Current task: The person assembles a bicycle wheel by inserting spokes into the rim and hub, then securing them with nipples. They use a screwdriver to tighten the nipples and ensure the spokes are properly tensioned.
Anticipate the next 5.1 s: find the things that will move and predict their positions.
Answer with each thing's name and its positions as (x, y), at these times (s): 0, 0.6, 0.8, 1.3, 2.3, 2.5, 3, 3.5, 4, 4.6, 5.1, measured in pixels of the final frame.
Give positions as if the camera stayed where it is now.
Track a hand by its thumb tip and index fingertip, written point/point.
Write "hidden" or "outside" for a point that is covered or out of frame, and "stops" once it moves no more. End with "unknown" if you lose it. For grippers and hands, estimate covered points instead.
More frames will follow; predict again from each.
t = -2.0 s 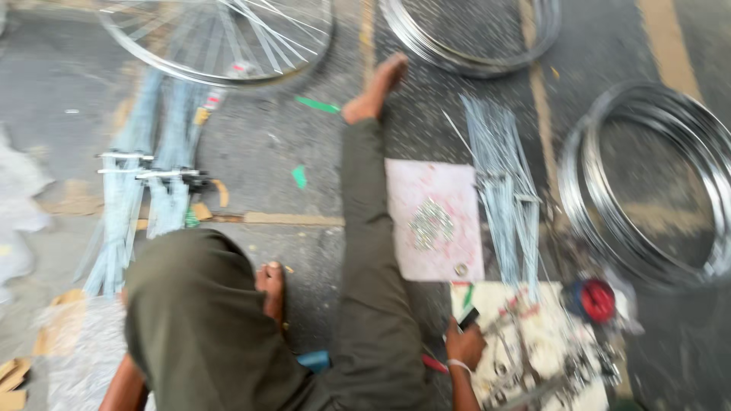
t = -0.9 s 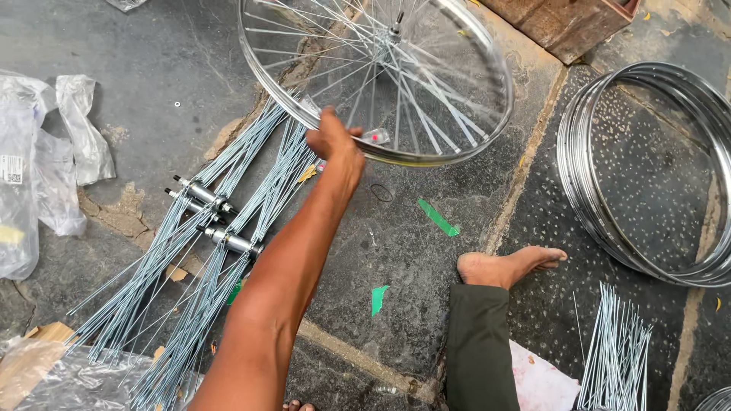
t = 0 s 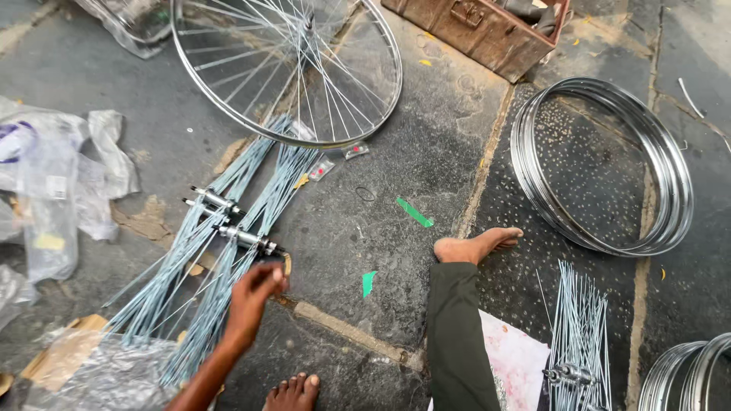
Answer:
chrome bicycle rim: (603, 167) (603, 167) (603, 167) (603, 167) (598, 176) (571, 177) (568, 185) (473, 190) (486, 185) (446, 141) (407, 219)
left hand: (277, 277)/(278, 272) (147, 395)/(151, 378) (60, 393)/(68, 375) (355, 310)/(355, 293) (400, 295)/(380, 265) (408, 290)/(388, 255) (441, 200)/(431, 187) (602, 222)/(572, 159) (588, 262)/(571, 177) (478, 204)/(450, 169) (391, 311)/(376, 306)
right hand: (454, 215)/(497, 226) (545, 402)/(578, 406) outside outside (536, 215)/(545, 213) (525, 217)/(534, 217) outside (475, 286)/(501, 300) outside/(544, 404) outside outside

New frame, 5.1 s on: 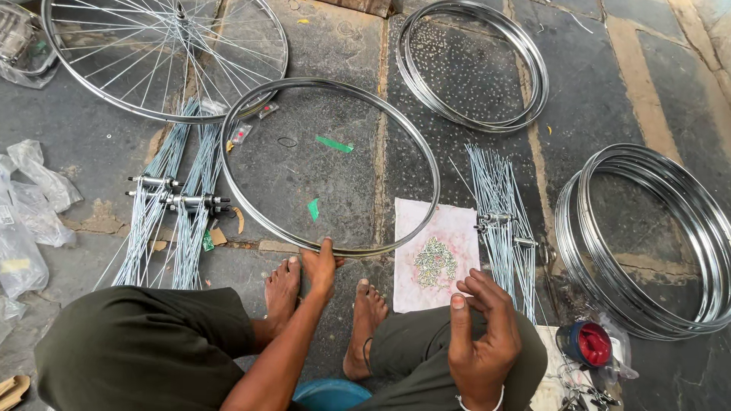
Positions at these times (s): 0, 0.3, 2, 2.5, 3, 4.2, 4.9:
wheel hub with loose spokes: (192, 201) (192, 201) (158, 213) (112, 161) (239, 11) (353, 155) (353, 150)
left hand: (327, 239)/(316, 241) (345, 258)/(346, 264) (156, 202)/(145, 199) (97, 137)/(89, 145) outside (358, 42)/(331, 91) (330, 18)/(315, 75)

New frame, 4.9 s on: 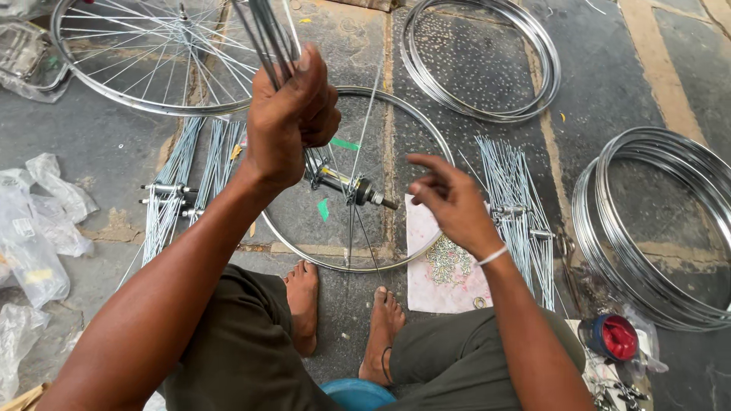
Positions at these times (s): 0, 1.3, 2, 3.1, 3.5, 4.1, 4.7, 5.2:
chrome bicycle rim: (356, 178) (356, 178) (356, 178) (356, 178) (356, 178) (356, 178) (358, 170) (335, 123)
wheel hub with loose spokes: (343, 184) (362, 202) (361, 198) (374, 226) (388, 218) (431, 206) (528, 187) (522, 194)
left hand: (307, 58)/(301, 111) (325, 74)/(317, 139) (360, 95)/(346, 139) (401, 151)/(366, 136) (404, 178)/(390, 146) (212, 86)/(227, 77) (299, 229)/(296, 233) (270, 98)/(263, 97)
right hand: (411, 193)/(408, 165) (399, 207)/(391, 193) (387, 166)/(385, 166) (436, 138)/(414, 170) (457, 139)/(431, 172) (519, 128)/(486, 166) (707, 157)/(634, 182) (676, 160)/(612, 184)

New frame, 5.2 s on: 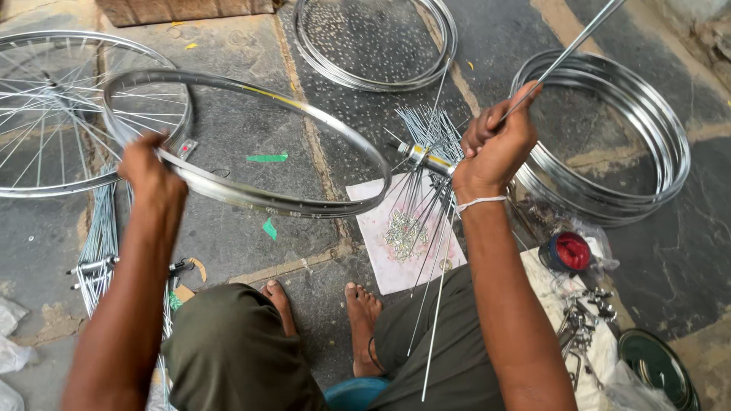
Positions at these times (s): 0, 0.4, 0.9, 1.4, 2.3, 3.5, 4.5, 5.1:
chrome bicycle rim: (247, 143) (202, 149) (212, 156) (210, 164) (205, 213) (210, 203) (226, 213) (227, 194)
wheel hub with loose spokes: (429, 160) (367, 192) (343, 224) (321, 248) (301, 266) (283, 263) (286, 258) (253, 214)
left hand: (163, 139)/(156, 139) (222, 107)/(201, 98) (258, 167)/(242, 160) (255, 162)/(180, 116) (220, 215)/(207, 178) (231, 238)/(217, 194) (231, 199)/(256, 210) (203, 145)/(226, 169)
right hand: (543, 89)/(501, 126) (435, 105)/(412, 143) (369, 149)/(365, 185) (320, 161)/(330, 199) (293, 190)/(307, 225) (283, 191)/(298, 229) (279, 186)/(292, 222) (511, 229)/(506, 227)

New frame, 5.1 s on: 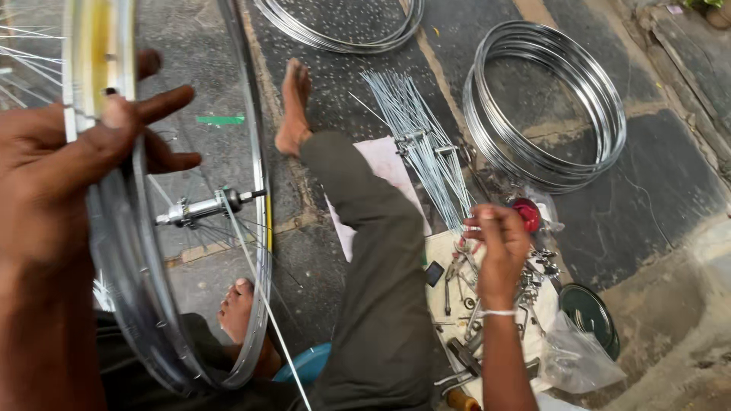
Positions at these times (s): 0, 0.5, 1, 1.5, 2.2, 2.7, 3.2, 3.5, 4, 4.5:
chrome bicycle rim: (171, 183) (206, 143) (233, 114) (188, 167) (176, 242) (177, 246) (180, 245) (181, 245) (178, 239) (188, 237)
wheel hub with loose spokes: (208, 208) (223, 173) (236, 145) (208, 197) (145, 267) (150, 268) (155, 266) (150, 268) (151, 272) (158, 264)
small handful of spoke nipples: hidden (366, 218) (371, 216) (365, 173) outside outside outside outside outside (171, 13)
right hand: (485, 216)/(480, 214) (357, 224)/(367, 210) (373, 209)/(371, 207) (371, 167)/(370, 170) outside outside outside outside (52, 9)/(157, 5) (154, 19)/(205, 4)

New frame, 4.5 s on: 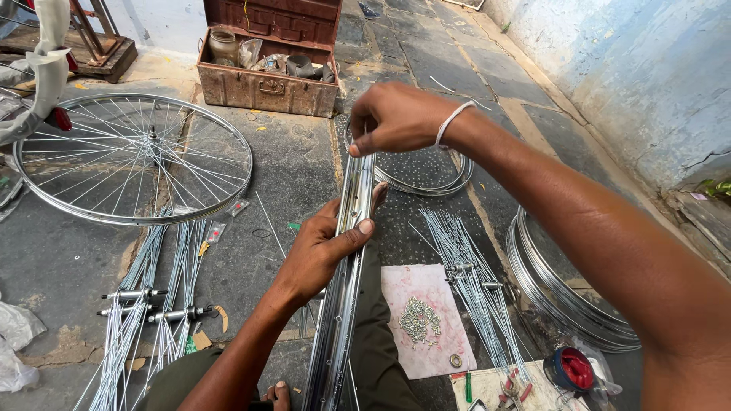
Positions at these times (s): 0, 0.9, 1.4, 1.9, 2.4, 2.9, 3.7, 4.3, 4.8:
small handful of spoke nipples: (354, 148) (370, 156) (372, 170) (360, 184) (353, 197) (353, 195) (351, 201) (359, 123) (345, 136)
left hand: (369, 229)/(378, 222) (366, 208)/(372, 210) (372, 210)/(370, 230) (372, 206)/(371, 227) (371, 207)/(370, 232) (373, 211)/(378, 222) (371, 209)/(377, 223) (374, 209)/(369, 223) (359, 207)/(372, 205)
right hand: (348, 151)/(371, 145) (374, 164)/(371, 171) (370, 173)/(373, 175) (372, 180)/(366, 182) (357, 188)/(340, 180) (364, 208)/(391, 196) (334, 197)/(362, 183) (361, 129)/(378, 125) (331, 132)/(350, 138)

